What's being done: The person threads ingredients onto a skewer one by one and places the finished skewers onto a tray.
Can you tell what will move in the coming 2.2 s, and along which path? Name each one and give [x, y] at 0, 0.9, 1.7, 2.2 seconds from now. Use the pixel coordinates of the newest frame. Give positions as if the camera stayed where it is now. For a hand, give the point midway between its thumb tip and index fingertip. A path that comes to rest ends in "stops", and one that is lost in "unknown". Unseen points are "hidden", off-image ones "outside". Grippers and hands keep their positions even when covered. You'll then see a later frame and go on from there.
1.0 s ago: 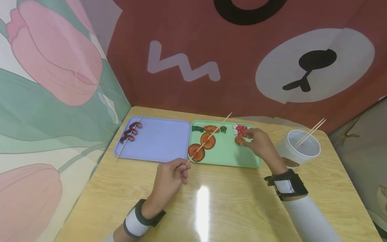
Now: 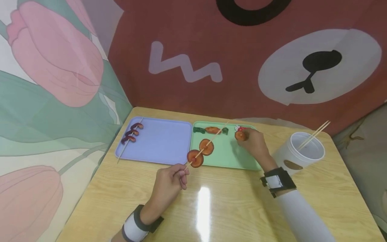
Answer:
round orange-brown slice: [241, 135] [230, 121] [223, 125] hidden
right hand: [241, 136] [232, 122] [224, 127] unknown

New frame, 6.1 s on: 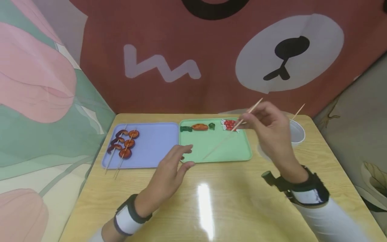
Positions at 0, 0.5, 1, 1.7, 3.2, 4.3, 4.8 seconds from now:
wooden skewer: [233, 129] [204, 139] [185, 152] [187, 153] [192, 154] stops
green pepper piece: [212, 126] [212, 126] [212, 126] [209, 123] [207, 129] stops
left hand: [195, 156] [191, 168] [178, 181] [177, 183] [181, 177] [178, 176] [178, 175]
right hand: [247, 116] [214, 127] [213, 124] [210, 125] [210, 133] stops

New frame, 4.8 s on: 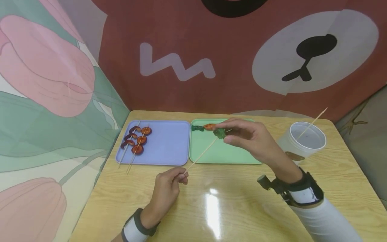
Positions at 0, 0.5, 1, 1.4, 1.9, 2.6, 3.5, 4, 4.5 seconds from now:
wooden skewer: [201, 155] [201, 155] [201, 155] [204, 152] [204, 147] [199, 144] [187, 149] [191, 147] [197, 145]
green pepper piece: [220, 133] [219, 135] [216, 138] [212, 141] [193, 157] [181, 165] [171, 173] [174, 171] [180, 169]
orange chicken wing: [210, 127] [210, 127] [210, 127] [210, 127] [210, 127] [210, 127] [213, 121] [214, 119] [218, 114]
left hand: [188, 175] [187, 174] [187, 175] [189, 175] [186, 169] [178, 170] [168, 180] [172, 179] [177, 173]
right hand: [222, 135] [222, 137] [219, 140] [215, 144] [193, 162] [191, 155] [213, 126] [215, 119] [218, 109]

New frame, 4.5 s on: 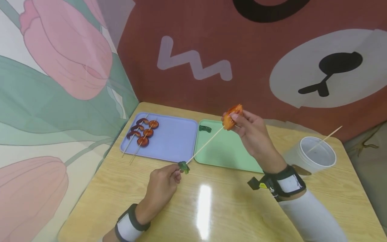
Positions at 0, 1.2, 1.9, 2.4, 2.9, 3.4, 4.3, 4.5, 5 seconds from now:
wooden skewer: [204, 146] [202, 137] [192, 137] [181, 144] [177, 149] [182, 151] stops
green pepper piece: [184, 167] [181, 155] [174, 157] [163, 166] [161, 171] [167, 172] [168, 170] stops
orange chicken wing: [232, 116] [205, 133] [186, 143] [174, 153] [170, 157] [176, 158] [178, 157] [179, 156] [181, 155]
long green pepper piece: [205, 128] [205, 128] [205, 128] [205, 128] [204, 127] [203, 122] [204, 123] [203, 123] [198, 125]
left hand: [181, 172] [174, 161] [170, 162] [159, 173] [157, 178] [163, 179] [163, 176] stops
right hand: [232, 112] [203, 131] [206, 140] [209, 129] [207, 128] [205, 124] [207, 125] [206, 127] [201, 128]

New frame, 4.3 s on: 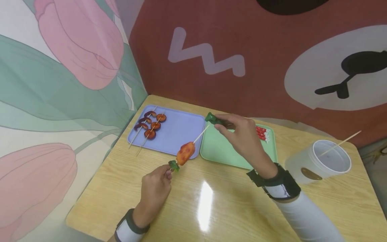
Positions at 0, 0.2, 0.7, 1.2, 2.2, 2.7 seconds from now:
wooden skewer: [191, 146] [192, 146] [192, 145] [192, 142] [168, 130] [166, 129]
green pepper piece: [174, 165] [175, 165] [177, 165] [176, 161] [159, 144] [161, 137]
orange chicken wing: [186, 153] [187, 152] [189, 151] [187, 148] [167, 132] [166, 128]
long green pepper piece: [214, 120] [213, 120] [208, 121] [198, 128] [174, 121] [171, 121]
left hand: [170, 171] [170, 171] [171, 171] [171, 167] [157, 150] [159, 144]
right hand: [217, 122] [215, 124] [211, 125] [201, 131] [234, 138] [250, 157]

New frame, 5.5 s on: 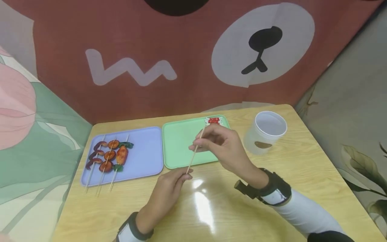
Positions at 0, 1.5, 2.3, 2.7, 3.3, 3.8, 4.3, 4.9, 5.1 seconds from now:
wooden skewer: [195, 151] [181, 144] [184, 144] [184, 146] [185, 147] [182, 147] [181, 142] [176, 135] [176, 135]
red and white crab stick: [213, 120] [212, 121] [194, 112] [190, 117] [187, 121] [185, 119] [179, 124] [166, 142] [164, 146]
left hand: [192, 175] [176, 179] [177, 179] [176, 178] [178, 179] [174, 177] [174, 175] [170, 169] [168, 168]
right hand: [199, 143] [217, 127] [199, 115] [195, 120] [193, 123] [192, 122] [185, 128] [171, 146] [168, 152]

